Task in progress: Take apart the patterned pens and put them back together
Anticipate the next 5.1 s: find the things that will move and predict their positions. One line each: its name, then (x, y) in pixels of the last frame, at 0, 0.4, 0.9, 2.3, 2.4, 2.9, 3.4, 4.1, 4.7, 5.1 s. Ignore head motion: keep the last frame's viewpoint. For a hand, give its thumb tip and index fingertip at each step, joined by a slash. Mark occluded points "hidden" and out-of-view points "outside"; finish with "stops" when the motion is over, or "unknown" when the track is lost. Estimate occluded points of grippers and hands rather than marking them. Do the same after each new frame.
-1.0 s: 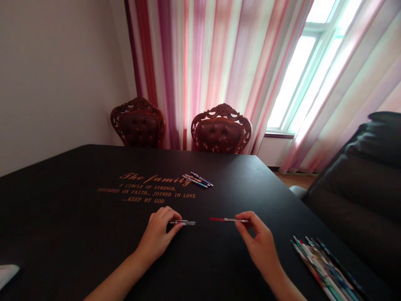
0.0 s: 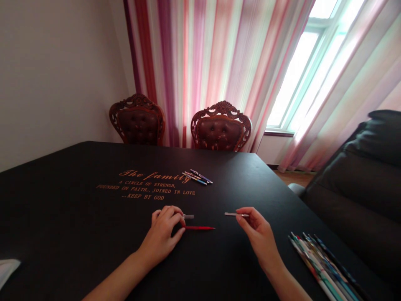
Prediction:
clear pen upper barrel with clip: (187, 217) (187, 217) (187, 217) (187, 217) (187, 217) (187, 217) (187, 217) (179, 219) (171, 210) (167, 210)
white pen lower barrel: (236, 215) (228, 228) (228, 227) (208, 241) (208, 242) (229, 224) (222, 228) stops
left hand: (182, 229)/(185, 228) (181, 229)/(185, 227) (182, 228)/(185, 228) (199, 244)/(203, 241) (199, 244)/(203, 243) (187, 233)/(190, 227) (157, 196)/(163, 197) (175, 219)/(176, 213) (169, 209)/(173, 204) (166, 204)/(169, 197)
right hand: (238, 216)/(236, 213) (228, 223)/(223, 220) (226, 224)/(224, 227) (205, 242)/(208, 239) (204, 243)/(207, 240) (227, 225)/(226, 226) (228, 220)/(222, 221) (251, 209)/(238, 210) (248, 210)/(237, 211) (246, 210)/(236, 211)

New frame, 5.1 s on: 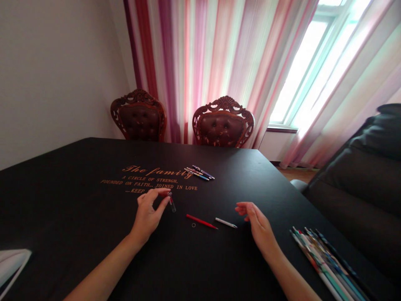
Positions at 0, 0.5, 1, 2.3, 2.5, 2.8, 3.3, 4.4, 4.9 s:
clear pen upper barrel with clip: (172, 202) (174, 199) (169, 195) (165, 189) (165, 188) (160, 188) (169, 190) (180, 203) (184, 206)
red pen refill: (202, 222) (202, 222) (202, 222) (202, 222) (202, 222) (202, 222) (202, 222) (216, 207) (211, 212)
left hand: (169, 199)/(172, 192) (167, 195)/(165, 191) (165, 195)/(167, 187) (165, 194)/(165, 189) (164, 193)/(164, 192) (163, 190)/(165, 192) (169, 196)/(168, 193) (181, 207)/(180, 202) (185, 210)/(184, 206)
right hand: (249, 205)/(238, 206) (248, 205)/(238, 206) (247, 206)/(237, 207) (244, 206)/(236, 208) (244, 206)/(235, 208) (243, 206)/(235, 209) (238, 210)/(233, 210) (228, 216)/(227, 216) (225, 219)/(224, 221)

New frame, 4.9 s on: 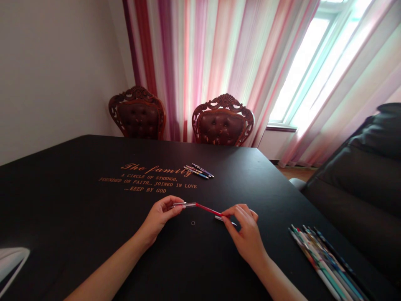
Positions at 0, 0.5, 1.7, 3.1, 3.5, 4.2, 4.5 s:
clear pen upper barrel with clip: (185, 205) (187, 213) (177, 198) (184, 210) stops
white pen lower barrel: (225, 221) (225, 221) (225, 220) (218, 215) (213, 219) (209, 222) (209, 223)
red pen refill: (211, 211) (208, 215) (190, 185) (196, 209) stops
left hand: (184, 208)/(184, 204) (189, 216)/(188, 211) (180, 200)/(180, 198) (191, 223)/(197, 216) (195, 224)/(198, 226) (197, 218)/(196, 223) (198, 219)/(197, 223)
right hand: (224, 217)/(224, 219) (225, 218)/(222, 218) (231, 220)/(232, 218) (224, 221)/(225, 221) (223, 221)/(222, 220) (220, 226)/(220, 227) (221, 227)/(221, 228)

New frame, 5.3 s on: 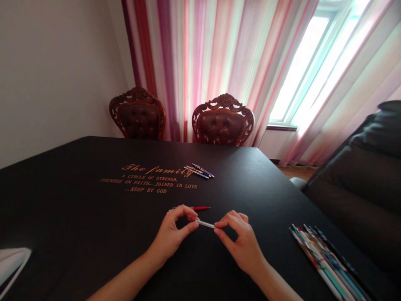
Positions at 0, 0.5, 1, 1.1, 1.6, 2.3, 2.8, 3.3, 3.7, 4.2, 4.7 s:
clear pen upper barrel with clip: (181, 208) (181, 208) (181, 208) (182, 209) (184, 209) (189, 213) (195, 218) stops
white pen lower barrel: (207, 224) (198, 232) (204, 224) (214, 215) (223, 210) (221, 214) (216, 219) (217, 220) (220, 224) stops
left hand: (199, 223)/(197, 221) (208, 235)/(206, 233) (197, 223)/(197, 217) (187, 214)/(189, 206) (181, 209)/(182, 209) (186, 212)/(186, 213) (192, 218)/(192, 218) (193, 219)/(195, 221) (194, 220)/(195, 221) (196, 223)/(196, 222) (194, 222)/(198, 219)
right hand: (218, 230)/(218, 231) (208, 238)/(207, 234) (215, 230)/(214, 230) (223, 222)/(222, 221) (233, 214)/(230, 212) (231, 216)/(228, 213) (225, 221)/(223, 219) (227, 216)/(228, 229) (229, 214)/(235, 242) (226, 216)/(233, 233) (228, 213)/(235, 239)

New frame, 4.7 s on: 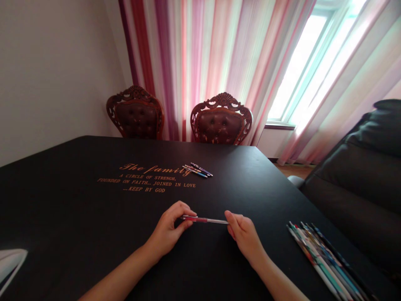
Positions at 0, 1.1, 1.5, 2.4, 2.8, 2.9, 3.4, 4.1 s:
right hand: (226, 212)/(234, 237) (228, 217)/(226, 215) (224, 216)/(226, 232) (224, 218)/(224, 222) (225, 215)/(229, 235) (226, 214)/(227, 233) (224, 218)/(226, 233) (221, 223)/(221, 223)

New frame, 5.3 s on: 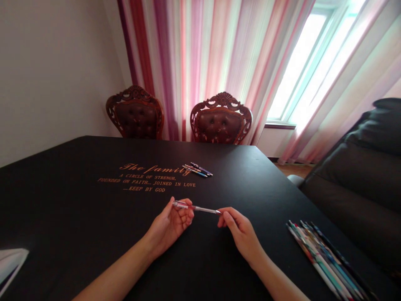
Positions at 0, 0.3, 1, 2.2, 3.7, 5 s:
clear pen upper barrel with clip: (184, 206) (183, 205) (186, 211) (288, 187) hidden hidden
white pen lower barrel: (208, 211) (207, 211) (208, 216) (316, 209) hidden hidden
left hand: (178, 197)/(191, 204) (176, 196)/(190, 203) (187, 206)/(196, 209) (193, 211)/(200, 209) (198, 217)/(203, 214) (196, 218)/(202, 219)
right hand: (225, 213)/(217, 217) (222, 216)/(217, 216) (220, 220)/(219, 225) (330, 221)/(325, 222) outside/(368, 263) unknown

